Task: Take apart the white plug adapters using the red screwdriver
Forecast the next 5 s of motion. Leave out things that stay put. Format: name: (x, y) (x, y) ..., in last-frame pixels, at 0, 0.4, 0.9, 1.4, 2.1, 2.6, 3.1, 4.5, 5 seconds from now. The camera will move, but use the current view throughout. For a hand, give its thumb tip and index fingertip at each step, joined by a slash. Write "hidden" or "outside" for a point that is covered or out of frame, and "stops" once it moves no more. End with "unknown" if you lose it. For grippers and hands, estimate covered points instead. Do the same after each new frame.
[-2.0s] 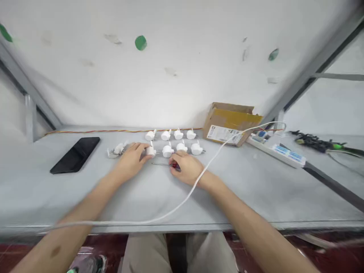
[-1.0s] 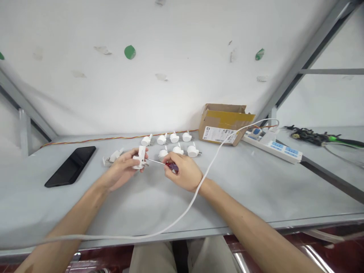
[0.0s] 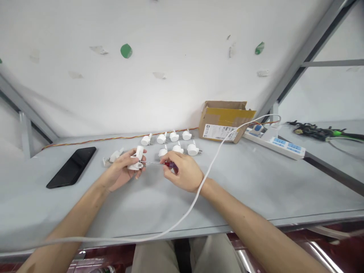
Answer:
red screwdriver: (165, 163) (165, 162) (164, 164) (164, 163) (164, 165) (163, 165) (157, 164) (159, 161) (158, 160)

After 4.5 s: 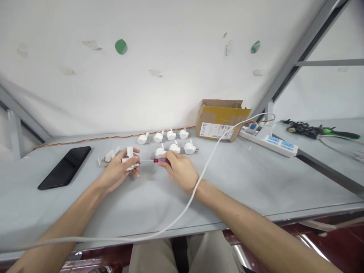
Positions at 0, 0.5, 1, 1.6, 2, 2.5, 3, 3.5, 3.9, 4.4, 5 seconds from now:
red screwdriver: (155, 160) (155, 159) (156, 158) (156, 159) (156, 158) (157, 162) (158, 164) (159, 162) (160, 159) (167, 153) (166, 154)
white plug adapter: (130, 159) (130, 157) (131, 158) (130, 158) (129, 158) (131, 159) (131, 159) (131, 159) (129, 159) (140, 156) (139, 152)
left hand: (140, 157)/(139, 152) (139, 156)/(139, 153) (140, 159)/(139, 155) (140, 158)/(139, 155) (140, 158)/(138, 155) (141, 158)/(139, 156) (141, 158)/(140, 155) (140, 156)/(140, 153) (134, 150)/(138, 151) (148, 150)/(145, 153) (136, 152)/(141, 146)
right hand: (159, 162)/(162, 161) (160, 161)/(162, 160) (160, 161)/(163, 157) (162, 160)/(162, 157) (161, 159)/(162, 158) (159, 164)/(161, 160) (157, 167)/(159, 159) (160, 165)/(161, 160) (162, 162)/(163, 158) (167, 156)/(169, 153) (167, 157)/(169, 154)

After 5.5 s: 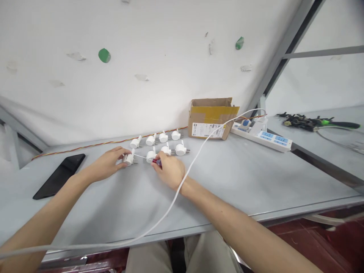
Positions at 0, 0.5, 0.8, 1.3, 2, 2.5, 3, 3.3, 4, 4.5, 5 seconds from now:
right hand: (155, 163)/(157, 160) (153, 168)/(155, 165) (152, 168)/(155, 165) (151, 167)/(155, 165) (153, 166)/(153, 162) (153, 164)/(154, 164) (150, 166)/(153, 167) (153, 166)/(152, 163) (155, 164)/(156, 164) stops

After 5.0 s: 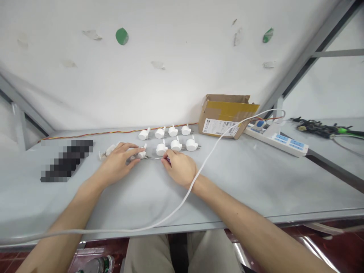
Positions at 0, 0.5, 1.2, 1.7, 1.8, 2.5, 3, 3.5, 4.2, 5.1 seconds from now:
red screwdriver: (163, 159) (164, 158) (163, 157) (165, 156) (166, 154) (166, 152) (166, 152) (167, 151) stops
left hand: (139, 159)/(145, 150) (139, 159)/(144, 150) (145, 158)/(147, 155) (144, 158)/(147, 155) (145, 158)/(147, 155) (149, 162)/(152, 155) (150, 162)/(150, 158) (154, 166)/(157, 158) (151, 165)/(156, 164) (146, 159)/(147, 160)
right hand: (166, 159)/(167, 160) (166, 157)/(167, 159) (166, 157)/(166, 158) (168, 154)/(168, 156) (168, 153)/(169, 155) (168, 151)/(170, 154) (169, 151)/(170, 154) (169, 150)/(171, 153) stops

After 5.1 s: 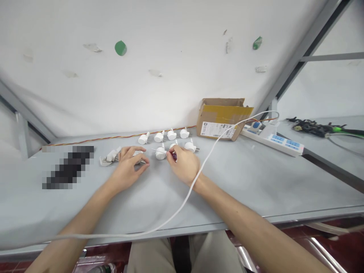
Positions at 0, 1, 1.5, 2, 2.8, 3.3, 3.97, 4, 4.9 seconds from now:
red screwdriver: (168, 153) (167, 149) (161, 156) (162, 154) (161, 155) (160, 154) (162, 152) stops
white plug adapter: (143, 139) (139, 129) (138, 149) (134, 149) stops
left hand: (146, 163)/(147, 164) (144, 127)/(139, 128) (139, 145)/(143, 145) (136, 145)/(140, 142) (145, 148)/(144, 141) (148, 151)/(145, 146) (145, 150)/(142, 146) (145, 150)/(142, 146) (147, 151)/(145, 149)
right hand: (170, 153)/(170, 154) (169, 151)/(169, 152) (161, 155)/(159, 155) (162, 155)/(160, 154) (161, 157)/(159, 155) (164, 155)/(162, 157) (171, 144)/(172, 156) stops

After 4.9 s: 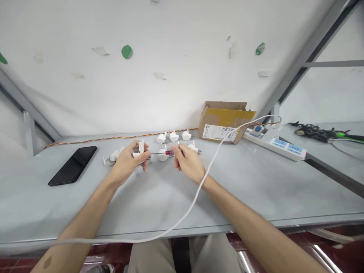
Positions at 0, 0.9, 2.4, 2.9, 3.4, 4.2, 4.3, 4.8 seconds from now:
red screwdriver: (166, 152) (166, 154) (168, 157) (165, 162) (164, 163) (163, 164) (163, 164) (167, 157)
white plug adapter: (139, 152) (138, 151) hidden (114, 142) (114, 142) (116, 142) (116, 142) hidden
right hand: (173, 145)/(174, 157) (167, 154)/(169, 154) (166, 159)/(170, 158) (163, 164)/(166, 163) (162, 164)/(165, 163) (162, 165)/(165, 164) (162, 165)/(164, 164) (167, 157)/(167, 158)

